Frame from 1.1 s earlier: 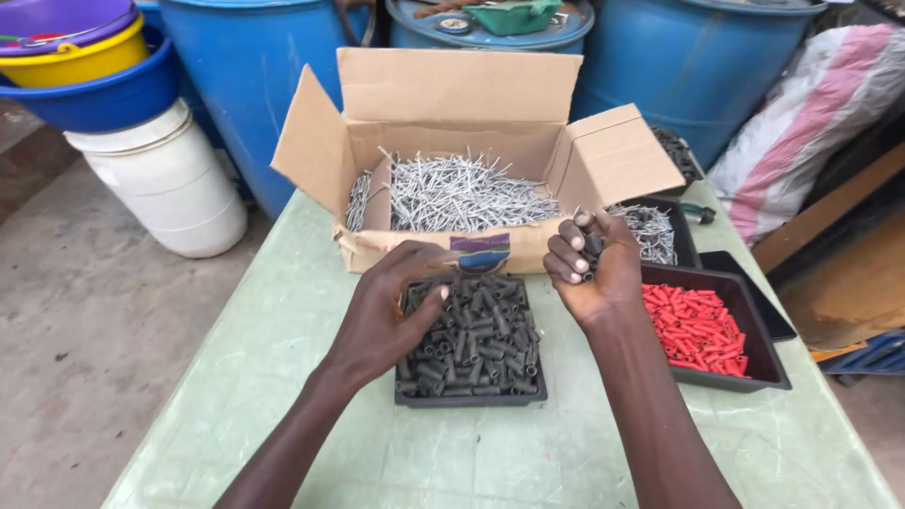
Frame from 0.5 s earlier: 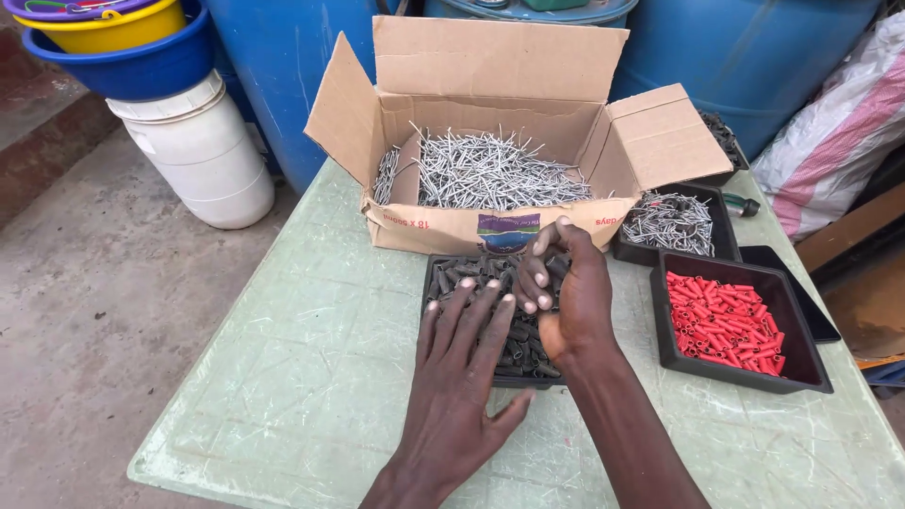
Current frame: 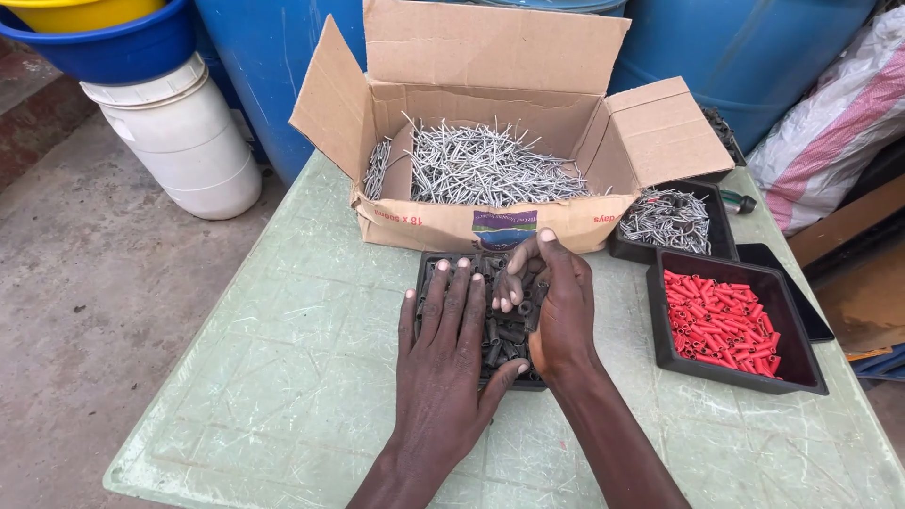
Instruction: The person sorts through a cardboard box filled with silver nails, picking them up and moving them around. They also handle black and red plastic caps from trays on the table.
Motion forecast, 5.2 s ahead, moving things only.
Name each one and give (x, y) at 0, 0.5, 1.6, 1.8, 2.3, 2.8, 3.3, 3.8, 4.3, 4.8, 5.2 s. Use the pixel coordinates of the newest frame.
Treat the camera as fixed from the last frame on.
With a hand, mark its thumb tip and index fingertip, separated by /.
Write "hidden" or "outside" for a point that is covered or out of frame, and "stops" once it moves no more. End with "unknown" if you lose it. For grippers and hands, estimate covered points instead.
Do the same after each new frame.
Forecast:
handful of silver nails: hidden hidden hidden hidden hidden hidden (581, 190) (591, 205) (568, 157) (581, 190) (576, 192)
left hand: (525, 354)/(480, 277) (520, 355)/(481, 281) (485, 362)/(499, 345) (495, 366)/(502, 347) (507, 385)/(507, 336) (533, 192)/(548, 144) (541, 200)/(603, 173) (556, 213)/(591, 202) (556, 171)/(562, 143) (542, 217)/(599, 178) (541, 217)/(586, 168)
right hand: (545, 229)/(514, 275) (551, 247)/(518, 285) (629, 292)/(577, 294) (624, 295)/(573, 293) (633, 296)/(589, 275) (615, 128)/(610, 91) (668, 259)/(656, 222) (643, 280)/(631, 248) (658, 317)/(647, 277) (662, 320)/(643, 282) (666, 305)/(637, 278)

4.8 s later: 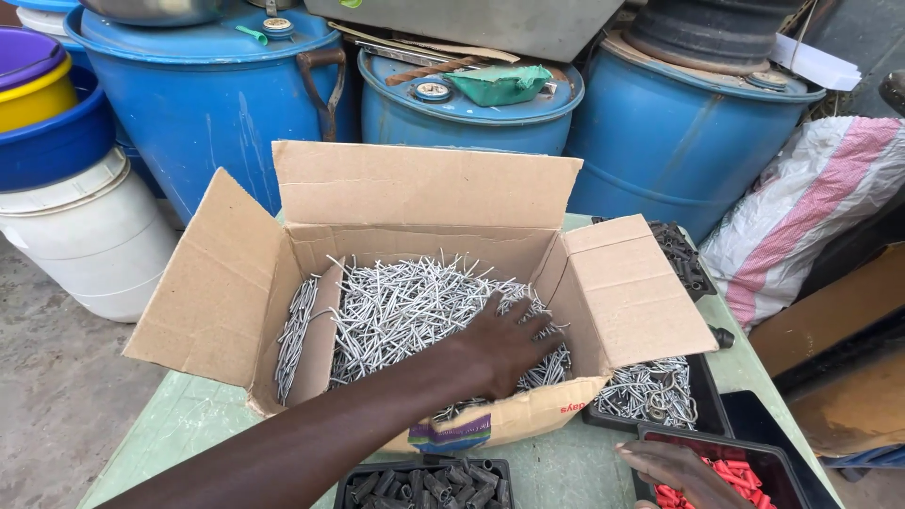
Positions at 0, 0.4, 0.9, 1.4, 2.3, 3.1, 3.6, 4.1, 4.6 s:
handful of silver nails: (543, 346) (538, 343) (530, 277) (501, 269) hidden hidden hidden hidden hidden
small black plastic cap: hidden hidden hidden hidden hidden hidden (455, 268) (419, 248) hidden
left hand: (500, 382)/(564, 330) (499, 374)/(547, 313) (522, 317)/(527, 254) (482, 297)/(492, 240) (418, 278)/(409, 227) (437, 277)/(440, 240) (458, 283)/(466, 282) (435, 252)/(450, 249) (460, 312)/(457, 298)
right hand: outside/(626, 453) outside/(620, 461) outside/(617, 472) outside/(600, 507) (515, 276)/(515, 271) (509, 292)/(500, 281) (493, 278)/(492, 256) (494, 279)/(486, 263) (507, 267)/(508, 254)

